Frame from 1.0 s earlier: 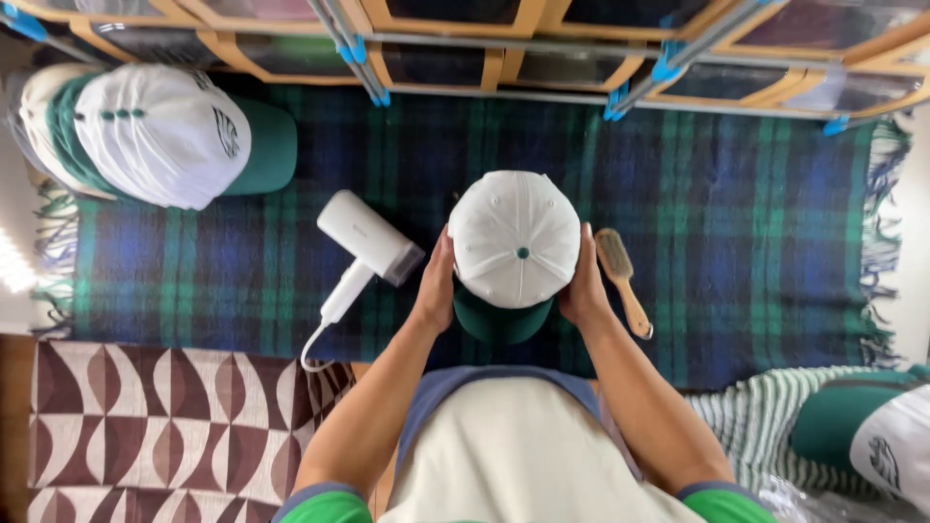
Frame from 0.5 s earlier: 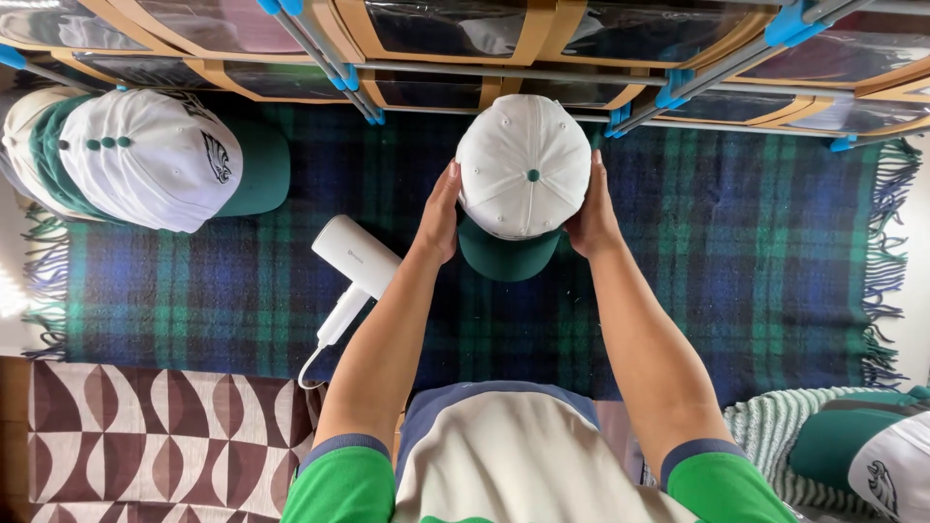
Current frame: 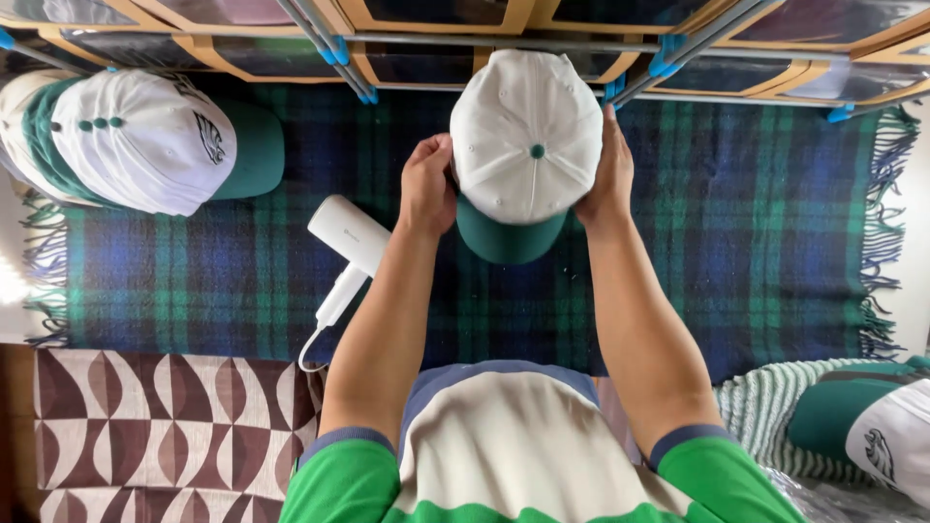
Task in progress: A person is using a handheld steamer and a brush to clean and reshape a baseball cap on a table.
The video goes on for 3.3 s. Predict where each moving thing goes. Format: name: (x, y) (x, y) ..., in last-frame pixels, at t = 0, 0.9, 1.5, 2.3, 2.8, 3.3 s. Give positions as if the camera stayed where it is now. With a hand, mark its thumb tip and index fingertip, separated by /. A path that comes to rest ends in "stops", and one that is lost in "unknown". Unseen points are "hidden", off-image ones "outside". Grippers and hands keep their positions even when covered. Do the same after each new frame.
white baseball cap with green brim: (525, 154) (497, 301) (495, 303) (515, 317) stops
left hand: (445, 143)/(450, 144) (455, 293)/(443, 264) (496, 292)/(493, 281) (465, 271)/(468, 263) (449, 267)/(454, 266) (449, 271)/(476, 274)
right hand: (607, 119)/(592, 116) (556, 284)/(556, 257) (522, 288)/(516, 280) (546, 265)/(541, 248) (612, 254)/(562, 235) (572, 283)/(523, 276)

